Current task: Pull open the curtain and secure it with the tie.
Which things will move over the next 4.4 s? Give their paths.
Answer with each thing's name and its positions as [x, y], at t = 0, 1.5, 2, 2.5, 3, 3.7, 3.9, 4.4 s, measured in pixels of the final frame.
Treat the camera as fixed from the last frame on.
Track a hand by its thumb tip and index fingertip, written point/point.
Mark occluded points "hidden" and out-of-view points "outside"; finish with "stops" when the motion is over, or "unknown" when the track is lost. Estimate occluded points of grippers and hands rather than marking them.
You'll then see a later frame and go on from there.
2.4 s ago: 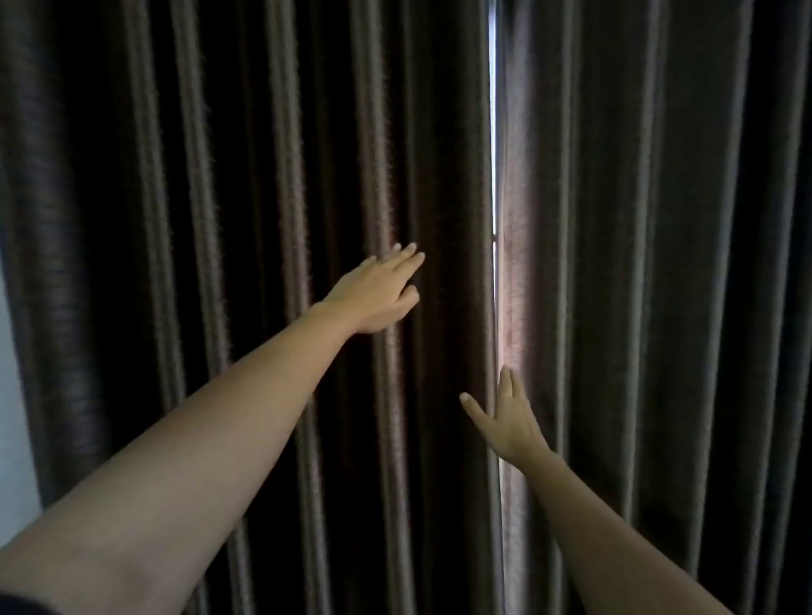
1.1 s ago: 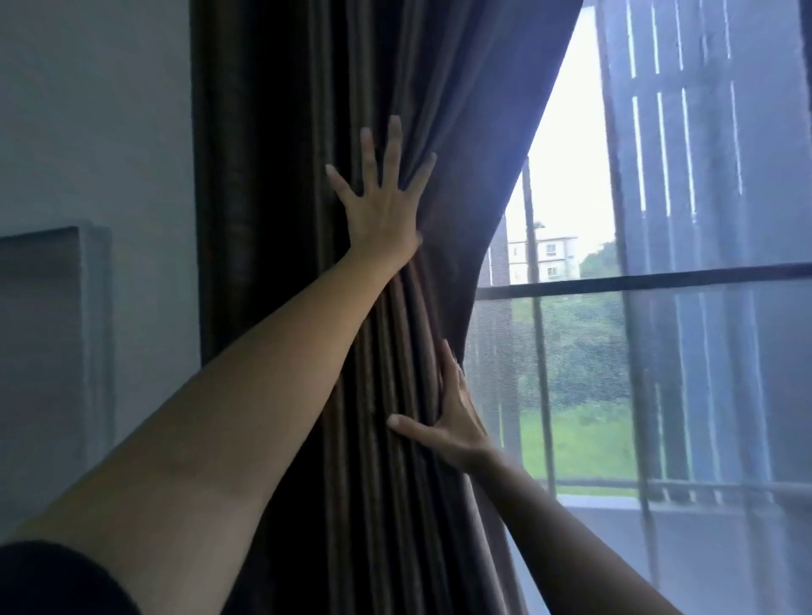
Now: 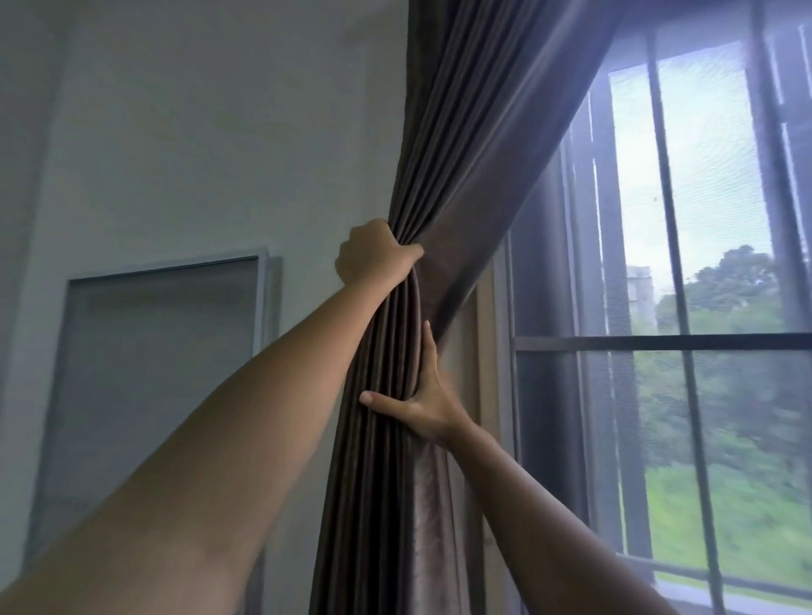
brown pleated curtain panel: [403, 298] [662, 405] hidden hidden hidden hidden hidden hidden
left hand: [417, 247]/[394, 246] outside outside outside unknown
right hand: [357, 395]/[424, 317] outside outside unknown

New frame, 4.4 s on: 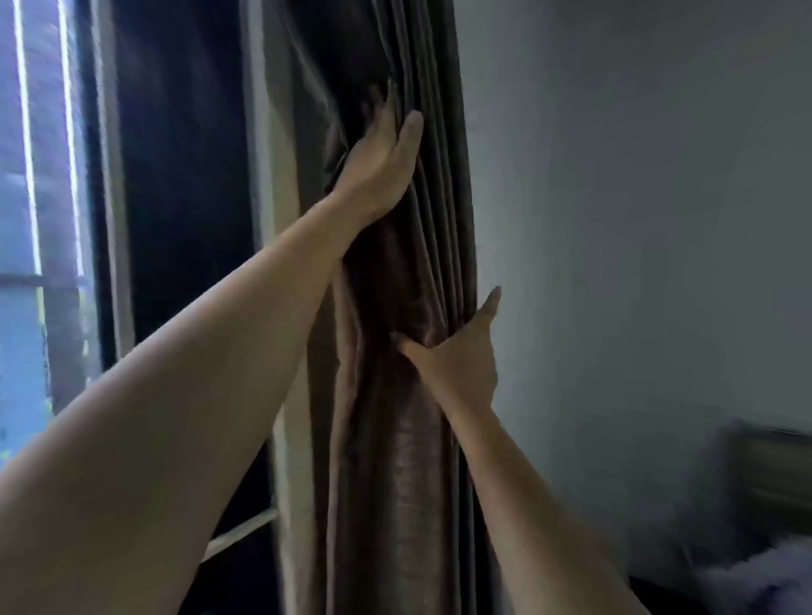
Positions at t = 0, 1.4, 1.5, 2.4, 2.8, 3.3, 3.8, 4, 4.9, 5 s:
brown pleated curtain panel: [403, 292] [408, 516] [351, 528] outside [405, 611] [412, 577] [411, 585] [382, 575] [397, 583] [395, 585]
left hand: [412, 111]/[389, 87] [149, 612]/[97, 562] outside outside outside outside outside outside outside outside
right hand: [389, 330]/[494, 281] outside outside outside outside outside outside/[402, 603] outside outside outside

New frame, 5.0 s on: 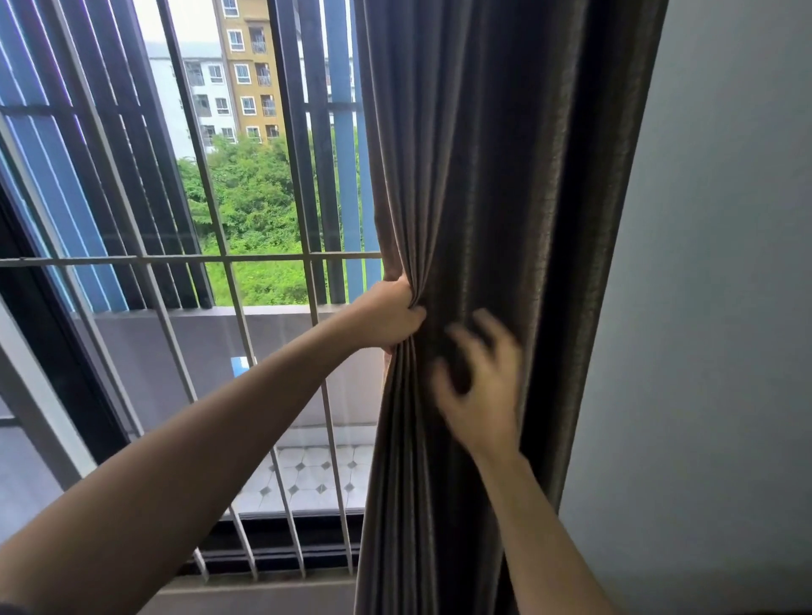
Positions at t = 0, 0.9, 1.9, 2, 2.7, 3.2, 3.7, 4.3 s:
brown pleated curtain panel: [488, 285] [503, 295] [460, 271] [460, 271] [442, 276] [437, 271] [449, 276] [473, 268]
left hand: [414, 309]/[412, 300] [449, 313]/[434, 291] [460, 325]/[456, 304] [486, 333]/[457, 304] [409, 332]/[396, 339] [403, 332]/[394, 341] [419, 303]/[407, 266] [472, 318]/[450, 269]
right hand: [443, 358]/[458, 326] [424, 399]/[425, 365] [438, 419]/[434, 421] [431, 418]/[431, 422] [429, 348]/[446, 311] [422, 351]/[421, 329] [437, 366]/[443, 351] [396, 401]/[447, 363]

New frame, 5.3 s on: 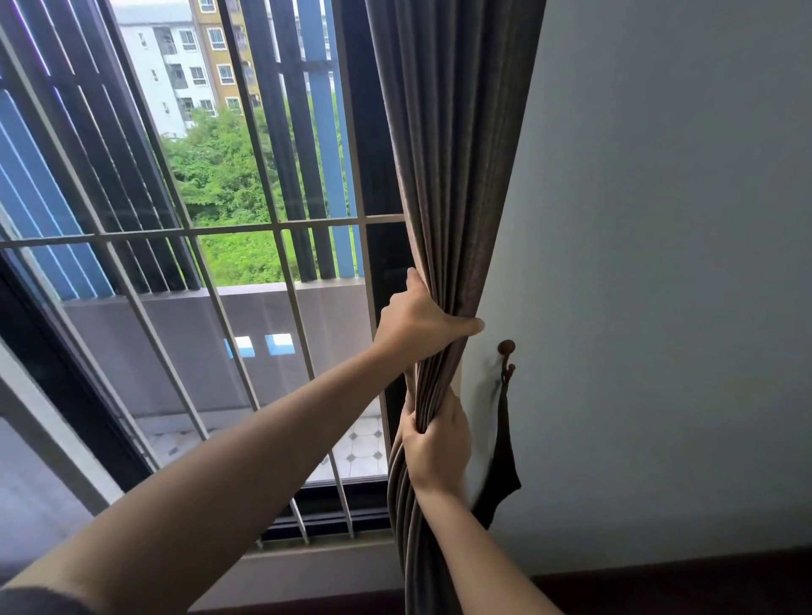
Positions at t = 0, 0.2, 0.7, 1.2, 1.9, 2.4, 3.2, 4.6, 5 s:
brown pleated curtain panel: [447, 260] [444, 263] [430, 266] [430, 270] [425, 276] [433, 275] [428, 263] [442, 268] [440, 266]
brown fabric curtain tie: [502, 472] [502, 472] [502, 472] [502, 472] [482, 446] [488, 453] [416, 396] [396, 411] [421, 388]
left hand: [483, 324]/[421, 276] [469, 341]/[424, 300] [451, 322]/[424, 314] [431, 312]/[426, 312] [429, 309]/[427, 314] [431, 303]/[430, 302] [434, 303]/[428, 294] [416, 373]/[415, 370] [425, 377]/[434, 375]
right hand: [405, 403]/[431, 386] [405, 407]/[430, 388] [399, 419]/[424, 390] [413, 417]/[433, 388] [478, 419]/[483, 412] [465, 436]/[469, 426] [399, 394]/[435, 386] [431, 366]/[447, 377] [424, 370]/[445, 372]

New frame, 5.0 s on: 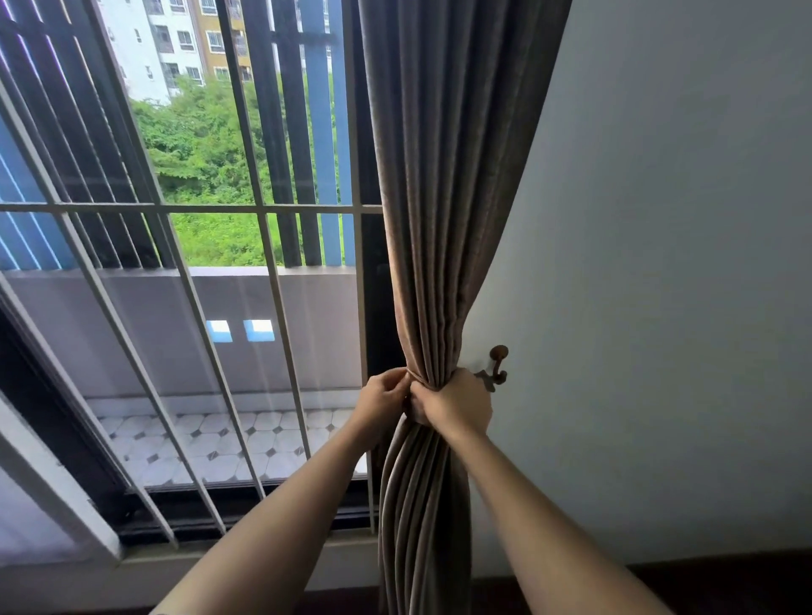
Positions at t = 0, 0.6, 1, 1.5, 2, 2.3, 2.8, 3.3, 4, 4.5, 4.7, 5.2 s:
brown pleated curtain panel: [438, 266] [429, 267] [427, 270] [427, 271] [429, 270] [429, 274] [423, 278] [429, 277] [413, 282] stops
brown fabric curtain tie: [416, 406] [428, 391] [433, 388] [443, 386] [447, 387] [448, 390] [452, 392] [460, 403] [417, 406] [397, 404] [391, 412] [372, 412]
left hand: [414, 383]/[424, 381] [451, 410]/[436, 378] [442, 398]/[434, 382] [442, 398]/[436, 381] [442, 404]/[440, 388] [443, 407]/[440, 392] [440, 403]/[434, 387] [441, 407]/[434, 388] [418, 421]/[406, 390] [406, 433]/[392, 427] [376, 419]/[384, 409] [369, 419]/[367, 425]
right hand: [414, 376]/[436, 379] [412, 375]/[419, 353] [410, 373]/[408, 363] [442, 408]/[446, 393] [443, 419]/[438, 400] [454, 418]/[434, 404] [463, 401]/[466, 417] [462, 415]/[450, 419] [427, 406]/[421, 406] [413, 396]/[409, 393] [402, 395]/[408, 400] [365, 383]/[426, 363]

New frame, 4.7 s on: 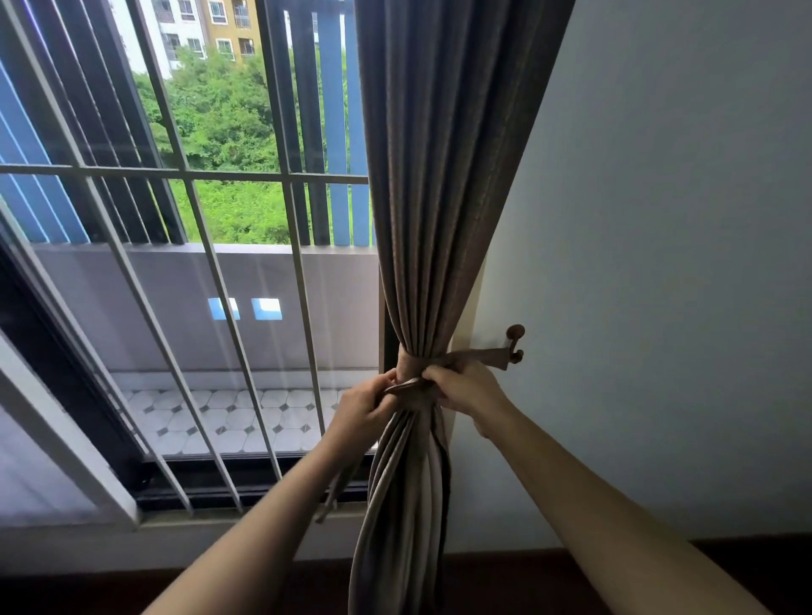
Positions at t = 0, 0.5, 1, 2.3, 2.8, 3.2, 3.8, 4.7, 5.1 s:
brown pleated curtain panel: [429, 260] [430, 256] [488, 267] [650, 294] [653, 294] [646, 299] [627, 297] [517, 306] [522, 316]
brown fabric curtain tie: [412, 384] [393, 384] [397, 385] [536, 395] [548, 399] [549, 403] [540, 401] [489, 395] [489, 395]
left hand: [397, 392]/[403, 383] [389, 391]/[386, 398] [399, 370]/[387, 375] [511, 356]/[509, 353] [526, 349]/[521, 339] [523, 351]/[524, 356] [515, 362]/[509, 359] [438, 439]/[437, 447] [440, 463]/[437, 470]
right hand: [423, 369]/[427, 374] [387, 356]/[446, 338] [422, 362]/[461, 352] [582, 394]/[611, 396] [581, 397]/[611, 397] [580, 396]/[612, 399] [562, 398]/[599, 394] [471, 461]/[494, 453] [483, 460]/[495, 458]

